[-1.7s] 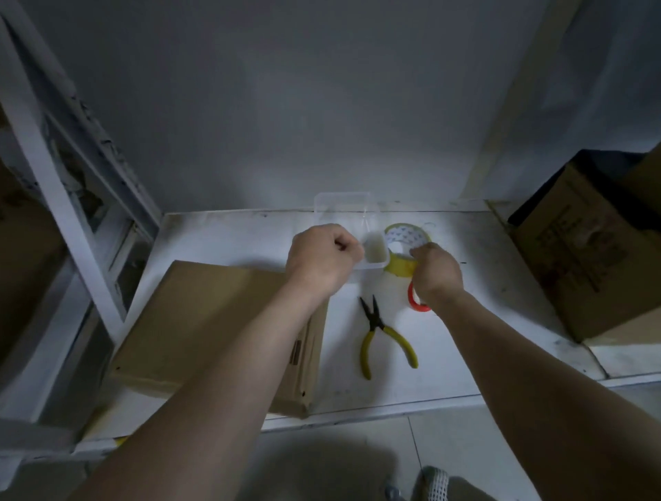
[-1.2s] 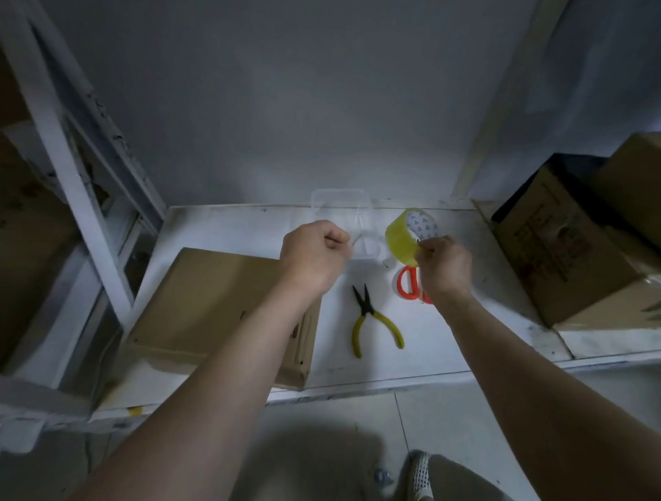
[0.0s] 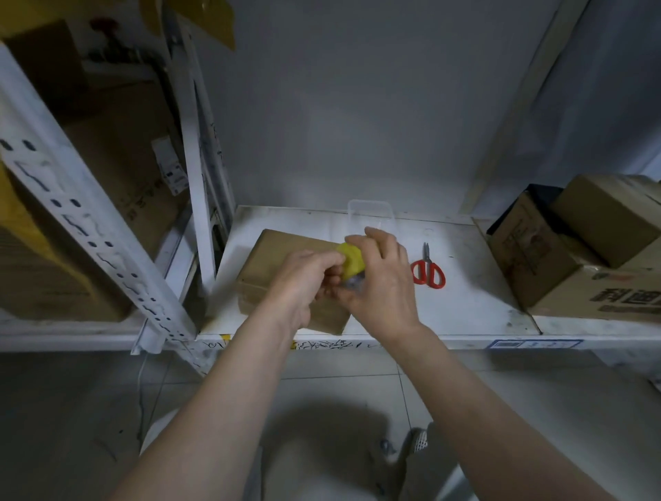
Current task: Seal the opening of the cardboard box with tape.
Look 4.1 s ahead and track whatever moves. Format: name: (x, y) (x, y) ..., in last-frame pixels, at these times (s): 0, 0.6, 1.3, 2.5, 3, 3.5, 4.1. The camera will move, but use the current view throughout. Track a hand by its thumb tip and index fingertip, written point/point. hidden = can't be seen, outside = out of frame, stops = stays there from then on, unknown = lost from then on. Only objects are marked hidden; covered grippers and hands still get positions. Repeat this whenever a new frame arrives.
yellow tape roll: (351, 264) (339, 308) (337, 349) stops
left hand: (344, 259)/(342, 262) (351, 258)/(335, 256) (346, 326)/(348, 330) (342, 321)/(341, 314) stops
right hand: (328, 288)/(346, 238) (355, 271)/(346, 269) (349, 290)/(345, 285) (343, 282)/(341, 273) (343, 285)/(342, 276) (345, 280)/(345, 277) (341, 283)/(352, 274)

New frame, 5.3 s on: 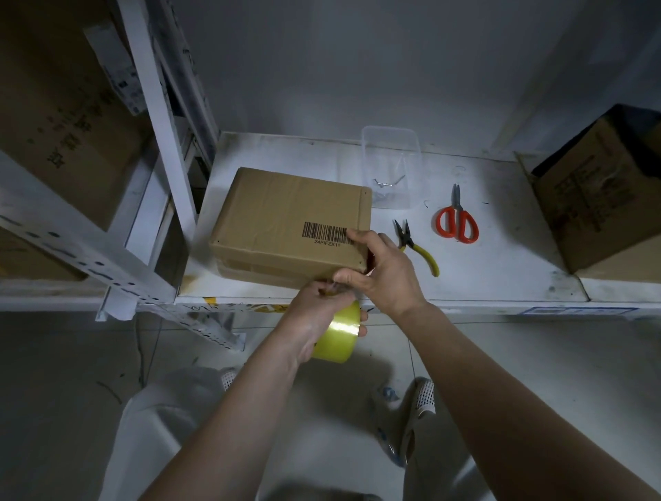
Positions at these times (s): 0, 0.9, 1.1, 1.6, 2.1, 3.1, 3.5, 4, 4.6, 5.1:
yellow tape roll: (337, 332) (354, 314) (355, 311) (355, 314) (351, 321) (342, 340) (336, 341) (334, 343) (323, 344) (315, 342)
red-handled scissors: (455, 216) (460, 210) (459, 207) (456, 223) (442, 198) (391, 239) (446, 313) (404, 311) (400, 310) (420, 304)
left hand: (359, 292)/(361, 295) (376, 295)/(360, 277) (377, 294)/(359, 276) (379, 301)/(358, 279) (363, 295)/(355, 283) (355, 314)/(351, 307) (352, 305)/(348, 307) (354, 306)/(349, 309) (347, 312)/(340, 310) (336, 308)/(329, 312)
right hand: (331, 274)/(347, 231) (436, 230)/(438, 215) (442, 229)/(454, 215) (439, 220)/(477, 223) (429, 219)/(441, 197) (369, 261)/(392, 231) (440, 333)/(427, 316) (391, 321)/(390, 315) (389, 318)/(389, 301) (418, 316)/(400, 289)

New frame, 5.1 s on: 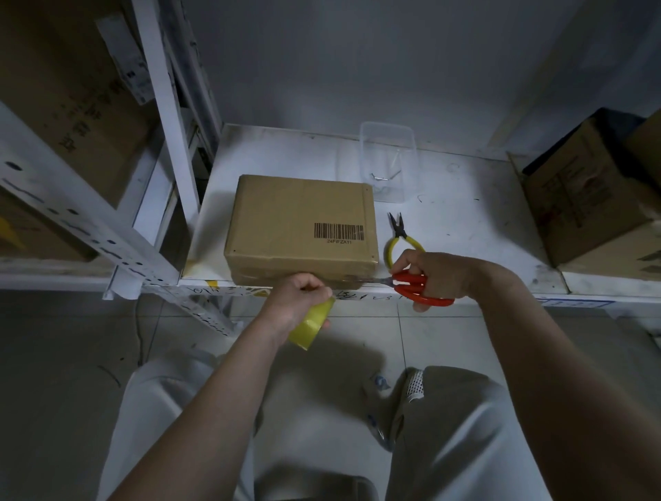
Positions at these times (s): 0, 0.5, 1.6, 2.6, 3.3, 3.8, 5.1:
yellow tape roll: (311, 322) (318, 335) (279, 317) (259, 257) (207, 275) (233, 302) (269, 324)
small cardboard box with barcode: (302, 228) (302, 228) (302, 228) (276, 214) (290, 225) (270, 232) (270, 232)
red-handled scissors: (408, 286) (419, 308) (335, 259) stops
left hand: (331, 292)/(324, 294) (335, 308)/(330, 310) (282, 296)/(284, 297) (298, 260)/(290, 240) (218, 259)/(206, 246) (214, 272)/(229, 276) (262, 284)/(276, 281)
right hand: (407, 301)/(391, 276) (420, 323)/(408, 296) (321, 268)/(337, 233) (330, 262)/(333, 221) (360, 247)/(354, 213) (224, 277)/(220, 253) (249, 250)/(254, 248)

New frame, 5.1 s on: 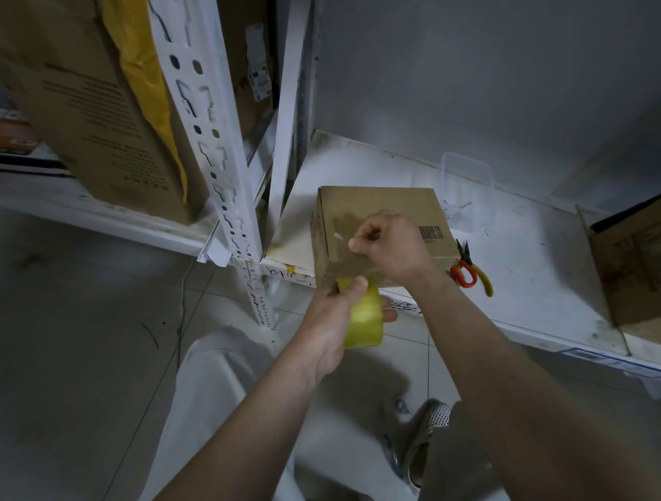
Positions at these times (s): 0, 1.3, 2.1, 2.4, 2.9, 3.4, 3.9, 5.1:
yellow tape roll: (360, 313) (361, 315) (357, 314) (357, 307) (354, 299) (350, 293) (368, 294) (344, 298)
small cardboard box with barcode: (382, 233) (376, 229) (372, 225) (372, 224) (374, 221) (380, 218) (380, 218) (393, 228)
red-handled scissors: (462, 271) (462, 271) (462, 271) (462, 271) (462, 271) (462, 271) (466, 260) (372, 226)
left hand: (364, 275)/(371, 276) (360, 286)/(350, 283) (357, 276)/(366, 290) (356, 275)/(340, 279) (356, 277)/(343, 280) (354, 271)/(338, 261) (368, 274)/(361, 264) (350, 280)/(337, 264)
right hand: (349, 243)/(356, 243) (331, 235)/(345, 207) (331, 267)/(333, 211) (331, 273)/(333, 208) (346, 263)/(338, 207) (462, 262)/(468, 255) (449, 275)/(468, 275) (350, 245)/(370, 217)

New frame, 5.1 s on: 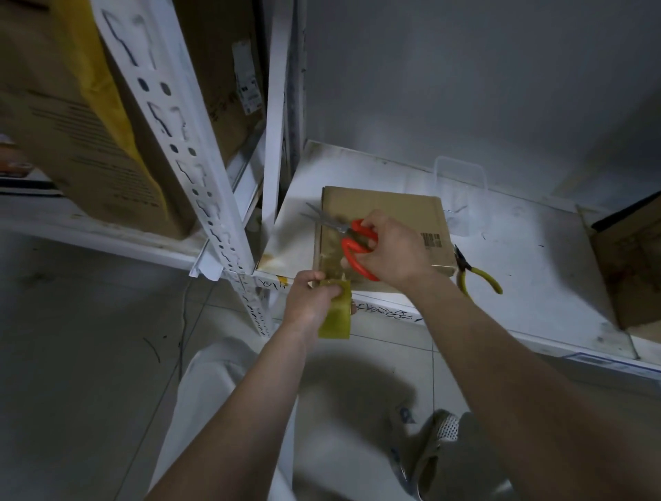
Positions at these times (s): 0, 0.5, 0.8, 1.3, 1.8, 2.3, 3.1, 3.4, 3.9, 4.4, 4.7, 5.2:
yellow tape roll: (335, 309) (333, 327) (337, 327) (331, 327) (326, 327) (325, 343) (365, 334) (355, 335) (323, 331) (304, 293) (301, 278) (336, 291)
red-handled scissors: (350, 239) (346, 238) (416, 297) (378, 290) (378, 290) (425, 318) (457, 270) (463, 277) stops
left hand: (340, 290)/(327, 275) (341, 306)/(338, 295) (346, 292)/(340, 286) (341, 291)/(338, 291) (341, 288)/(336, 288) (337, 312)/(336, 314) (373, 307)/(373, 309) (363, 308)/(362, 310) (326, 297)/(327, 299) (304, 282)/(302, 267) (301, 261)/(298, 248) (331, 263)/(330, 255)
right hand: (339, 255)/(359, 226) (334, 258)/(354, 228) (400, 310)/(409, 312) (365, 300)/(382, 303) (369, 303)/(386, 292) (418, 339)/(437, 328) (449, 271)/(474, 278) (470, 249)/(481, 255) (333, 275)/(361, 237) (340, 269)/(358, 234) (352, 255)/(357, 236) (414, 237)/(445, 219)

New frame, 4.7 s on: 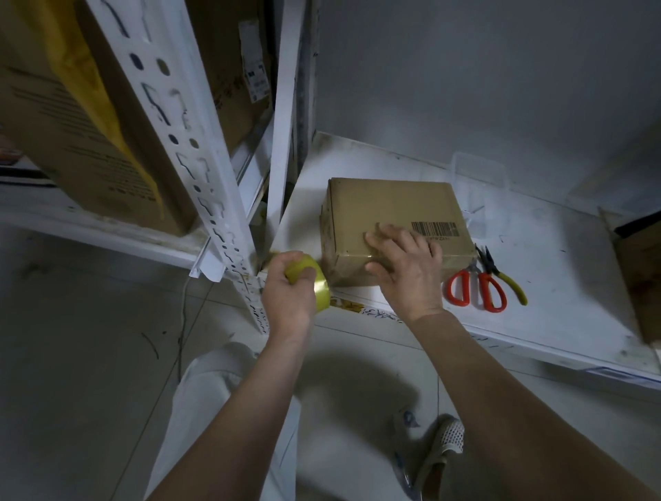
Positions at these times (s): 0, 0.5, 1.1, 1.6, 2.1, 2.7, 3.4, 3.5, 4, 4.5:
yellow tape roll: (309, 284) (348, 300) (328, 277) (354, 307) (374, 336) (385, 350) (398, 344) stops
small cardboard box with barcode: (395, 229) (403, 243) (395, 243) (409, 247) stops
left hand: (309, 266)/(307, 251) (343, 269)/(342, 261) (324, 256)/(321, 240) (352, 278)/(361, 268) (399, 294)/(368, 292) (398, 298)/(398, 326) (395, 302)/(402, 321) (394, 303)/(402, 322) (402, 300)/(399, 321) (393, 309)/(398, 320)
right hand: (365, 260)/(370, 239) (431, 242)/(464, 222) (428, 246)/(442, 225) (361, 275)/(358, 243) (378, 274)/(387, 277) (399, 252)/(406, 257) (376, 255)/(383, 253) (378, 255)/(383, 252) (373, 265)/(381, 255) (390, 243)/(407, 224)

